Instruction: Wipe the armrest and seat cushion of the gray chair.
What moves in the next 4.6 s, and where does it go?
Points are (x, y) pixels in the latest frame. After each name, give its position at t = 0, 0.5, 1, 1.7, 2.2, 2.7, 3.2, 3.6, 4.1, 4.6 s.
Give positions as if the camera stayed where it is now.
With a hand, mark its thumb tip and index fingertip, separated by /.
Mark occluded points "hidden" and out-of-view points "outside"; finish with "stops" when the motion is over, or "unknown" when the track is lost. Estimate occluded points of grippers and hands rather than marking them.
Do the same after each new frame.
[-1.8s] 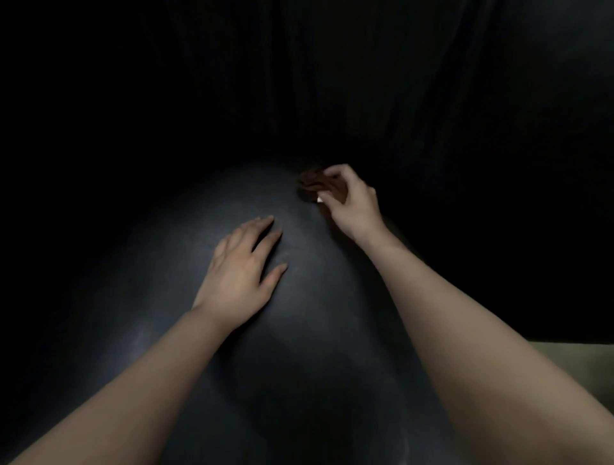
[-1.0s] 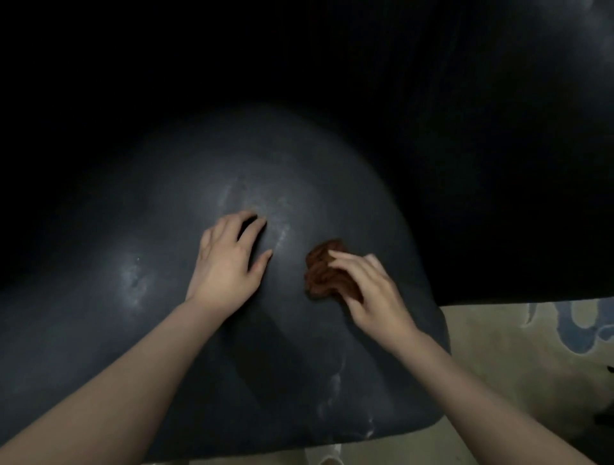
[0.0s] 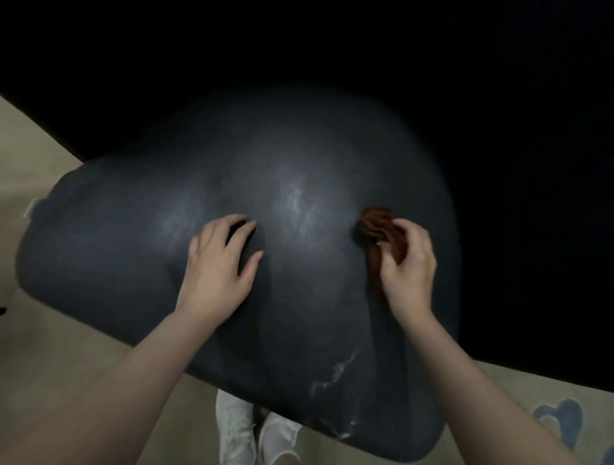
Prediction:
brown cleaning cloth: (382, 235) (380, 230) (354, 243) (345, 229) (366, 241) (389, 268) (423, 304) (374, 334) (342, 307) (290, 287)
left hand: (255, 255)/(247, 226) (257, 262)/(249, 233) (249, 254)/(242, 228) (235, 295)/(220, 267) (260, 351)/(237, 326) (268, 368)/(241, 341) (266, 364)/(238, 339) (268, 366)/(239, 339) (262, 387)/(226, 365) (263, 387)/(220, 377)
right hand: (387, 246)/(393, 225) (393, 228)/(396, 212) (361, 253)/(367, 232) (345, 242)/(353, 219) (370, 251)/(373, 227) (395, 281)/(392, 257) (426, 317)/(428, 295) (380, 348)/(379, 324) (351, 319)/(345, 295) (306, 292)/(288, 275)

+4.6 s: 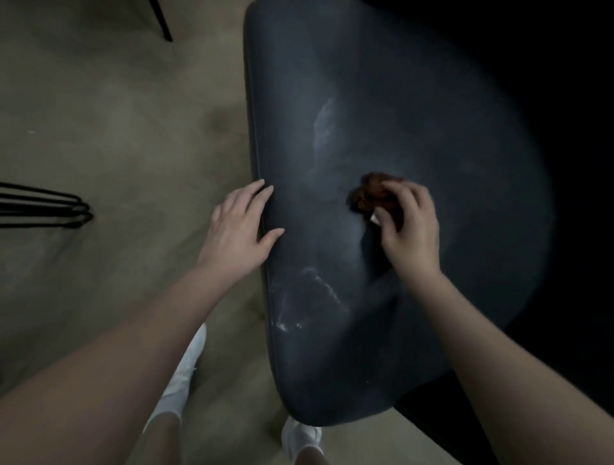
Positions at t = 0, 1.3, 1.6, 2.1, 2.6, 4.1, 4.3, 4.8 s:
brown cleaning cloth: (376, 197) (269, 296) (355, 239) (375, 314) (365, 349) (320, 280) (283, 307) (319, 301)
left hand: (277, 230)/(265, 189) (306, 347)/(265, 313) (303, 358)/(261, 309) (303, 360)/(262, 310) (303, 358)/(261, 314) (308, 390)/(270, 372) (306, 390)/(269, 371) (308, 401)/(271, 377)
right hand: (381, 212)/(386, 189) (284, 302)/(265, 288) (365, 254)/(365, 233) (372, 332)/(382, 314) (349, 362)/(364, 345) (339, 287)/(321, 273) (297, 311)/(278, 297) (335, 310)/(323, 291)

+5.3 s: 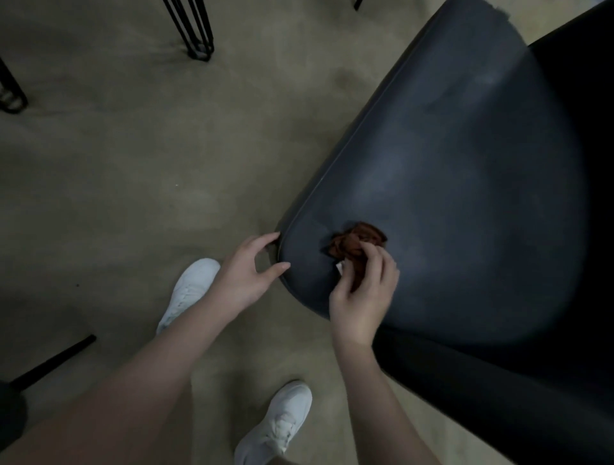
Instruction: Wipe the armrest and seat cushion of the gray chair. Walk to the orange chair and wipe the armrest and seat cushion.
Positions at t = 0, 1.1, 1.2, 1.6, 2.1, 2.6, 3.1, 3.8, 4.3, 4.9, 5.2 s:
brown cleaning cloth: (355, 244) (326, 243) (306, 242) (263, 254) (453, 266) hidden hidden hidden hidden hidden hidden
left hand: (287, 262)/(279, 232) (272, 260)/(272, 234) (259, 262)/(259, 237) (199, 258)/(196, 240) (278, 234)/(268, 187) unknown
right hand: (351, 262)/(360, 245) (314, 260)/(326, 243) (300, 263)/(309, 242) (268, 272)/(270, 243) (465, 300)/(474, 222) unknown

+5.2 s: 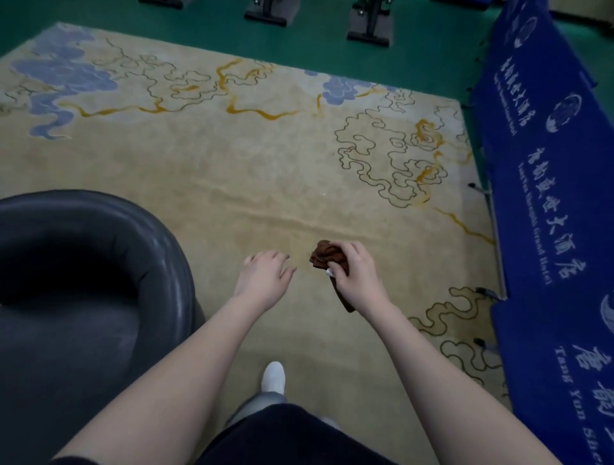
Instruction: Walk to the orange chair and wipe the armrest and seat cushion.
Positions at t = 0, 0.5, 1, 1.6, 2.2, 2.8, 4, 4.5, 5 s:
brown cleaning cloth: (329, 259) (300, 178) (274, 134) (188, 89) (94, 67) (28, 50) outside outside outside
left hand: (293, 264)/(286, 254) (261, 190)/(254, 184) (250, 151)/(237, 154) (163, 110)/(146, 111) (82, 89)/(65, 105) (17, 73)/(3, 90) outside outside outside
right hand: (332, 266)/(330, 246) (304, 181)/(300, 170) (279, 134)/(270, 127) (193, 90)/(184, 84) (99, 66)/(87, 62) (32, 49)/(17, 46) outside outside outside

